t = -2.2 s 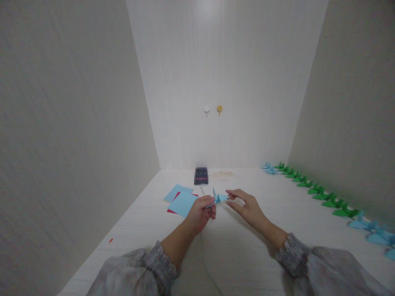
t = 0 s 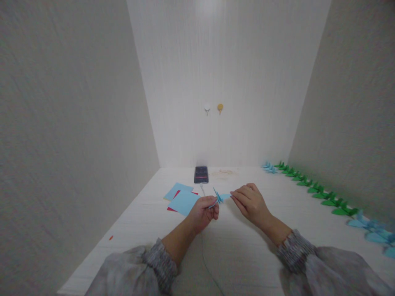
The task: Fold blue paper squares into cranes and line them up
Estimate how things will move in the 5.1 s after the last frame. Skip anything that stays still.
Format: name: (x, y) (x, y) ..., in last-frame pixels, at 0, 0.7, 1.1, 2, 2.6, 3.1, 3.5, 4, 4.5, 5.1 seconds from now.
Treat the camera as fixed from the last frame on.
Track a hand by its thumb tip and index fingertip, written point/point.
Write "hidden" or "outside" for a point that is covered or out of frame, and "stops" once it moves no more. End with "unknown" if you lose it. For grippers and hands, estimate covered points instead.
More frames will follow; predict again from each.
light blue paper crane: (220, 198) (220, 199) (221, 199) (223, 200) (225, 198) (225, 198) (226, 198) (223, 205) (220, 204) (220, 207)
left hand: (216, 198)/(217, 205) (216, 198)/(216, 206) (217, 199)/(216, 205) (219, 200)/(219, 207) (219, 200)/(220, 207) (218, 201)/(216, 207) (219, 202)/(217, 207) (222, 203)/(223, 198) (221, 202)/(221, 201) (224, 204)/(224, 205)
right hand: (234, 198)/(230, 195) (233, 202)/(228, 194) (234, 200)/(227, 195) (229, 202)/(224, 190) (230, 200)/(227, 198) (232, 200)/(227, 196) (233, 199)/(227, 195) (228, 204)/(222, 200) (231, 203)/(223, 194) (230, 203)/(223, 199)

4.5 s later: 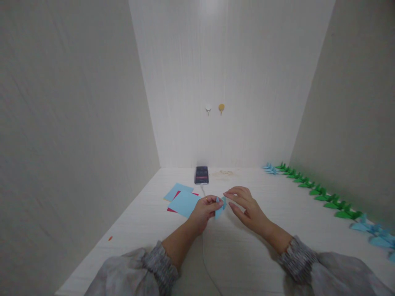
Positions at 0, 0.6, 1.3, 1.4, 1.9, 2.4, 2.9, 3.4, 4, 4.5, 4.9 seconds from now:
left hand: (222, 203)/(222, 203) (225, 206)/(225, 206) (225, 207)/(225, 205) (225, 207)/(224, 204) (224, 205)/(223, 203) (225, 205)/(225, 205) (227, 208)/(225, 210) (225, 205)/(224, 204) stops
right hand: (232, 205)/(224, 196) (231, 205)/(224, 200) (230, 207)/(227, 207) (230, 207)/(227, 207) (231, 209)/(226, 207) (232, 207)/(227, 205) (232, 210)/(228, 212) (231, 206)/(227, 206) (228, 203)/(224, 206) (228, 203)/(227, 207) (228, 201)/(228, 206)

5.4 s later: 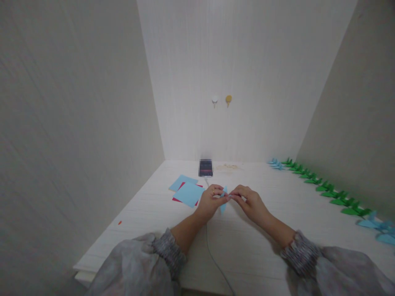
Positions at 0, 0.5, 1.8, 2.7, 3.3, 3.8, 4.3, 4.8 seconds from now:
light blue paper crane: (223, 199) (224, 198) (227, 200) (230, 208) (229, 205) (228, 203) (226, 200) (232, 194)
left hand: (230, 198)/(229, 197) (230, 199)/(229, 197) (234, 211)/(233, 197) (237, 220)/(239, 209) (236, 214)/(237, 203) (235, 212)/(235, 202) (232, 207)/(223, 193) (232, 200)/(227, 201)
right hand: (232, 196)/(231, 199) (233, 195)/(232, 201) (234, 194)/(233, 197) (235, 196)/(239, 205) (237, 198)/(231, 199) (232, 197)/(231, 204) (233, 202)/(231, 197) (237, 192)/(241, 197)

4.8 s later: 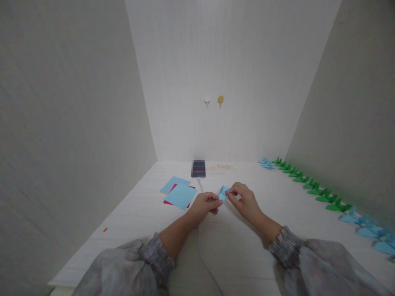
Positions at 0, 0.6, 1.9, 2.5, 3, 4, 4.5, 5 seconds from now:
light blue paper crane: (223, 194) (224, 193) (271, 166) (270, 166) (272, 166) (277, 168) stops
left hand: (223, 201)/(218, 202) (223, 201)/(220, 202) (224, 195)/(223, 197) (225, 195)/(224, 197) (225, 195)/(224, 197) (197, 194)/(191, 189) (193, 195)/(193, 191) (195, 195)/(198, 193)
right hand: (228, 192)/(231, 197) (230, 191)/(233, 196) (276, 168)/(276, 170) (275, 167)/(275, 170) unknown

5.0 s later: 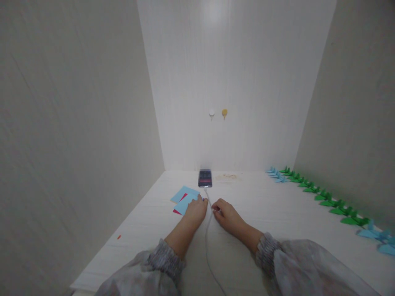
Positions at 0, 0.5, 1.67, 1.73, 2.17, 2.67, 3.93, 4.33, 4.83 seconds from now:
light blue paper square: (189, 205) (188, 200) (207, 204) (207, 204) (209, 202) (190, 205) stops
bright blue paper square: hidden hidden (212, 201) (212, 201) (219, 200) (230, 194) (228, 213) stops
left hand: (203, 204)/(206, 202) (197, 200)/(202, 195) (213, 197)/(215, 194) (213, 198)/(214, 195) (211, 196)/(210, 198) (182, 199)/(180, 190) (220, 204)/(221, 198) (222, 203)/(224, 199) (221, 205)/(221, 200)
right hand: (216, 211)/(212, 210) (216, 211)/(212, 210) (213, 204)/(210, 189) (212, 205)/(210, 189) (218, 199)/(211, 198) (234, 192)/(233, 191) (233, 207)/(227, 201) (231, 206)/(225, 200) (231, 208)/(226, 204)

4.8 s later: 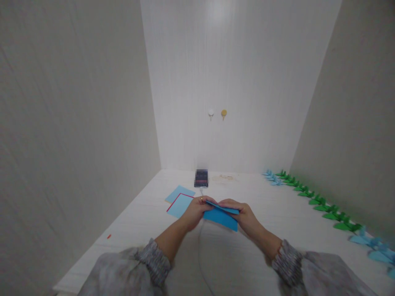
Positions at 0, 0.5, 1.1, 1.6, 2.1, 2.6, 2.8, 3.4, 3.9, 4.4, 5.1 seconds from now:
bright blue paper square: (222, 215) (220, 208) (226, 218) (225, 214) (226, 214) (225, 214) (225, 214) (225, 214) (226, 215) (228, 220) (229, 222)
left hand: (215, 206)/(215, 201) (215, 205)/(212, 199) (221, 215)/(216, 197) (220, 211)/(213, 195) (220, 211)/(214, 195) (220, 211)/(214, 195) (220, 212)/(214, 195) (219, 208)/(214, 195) (219, 208)/(214, 195) (219, 207)/(215, 197) (220, 210)/(217, 199)
right hand: (225, 210)/(220, 206) (227, 215)/(219, 202) (223, 207)/(220, 212) (223, 205)/(224, 210) (223, 205)/(225, 210) (223, 205)/(227, 211) (223, 206)/(227, 211) (223, 205)/(226, 211) (222, 206)/(227, 211) (223, 203)/(220, 208) (225, 201)/(224, 208)

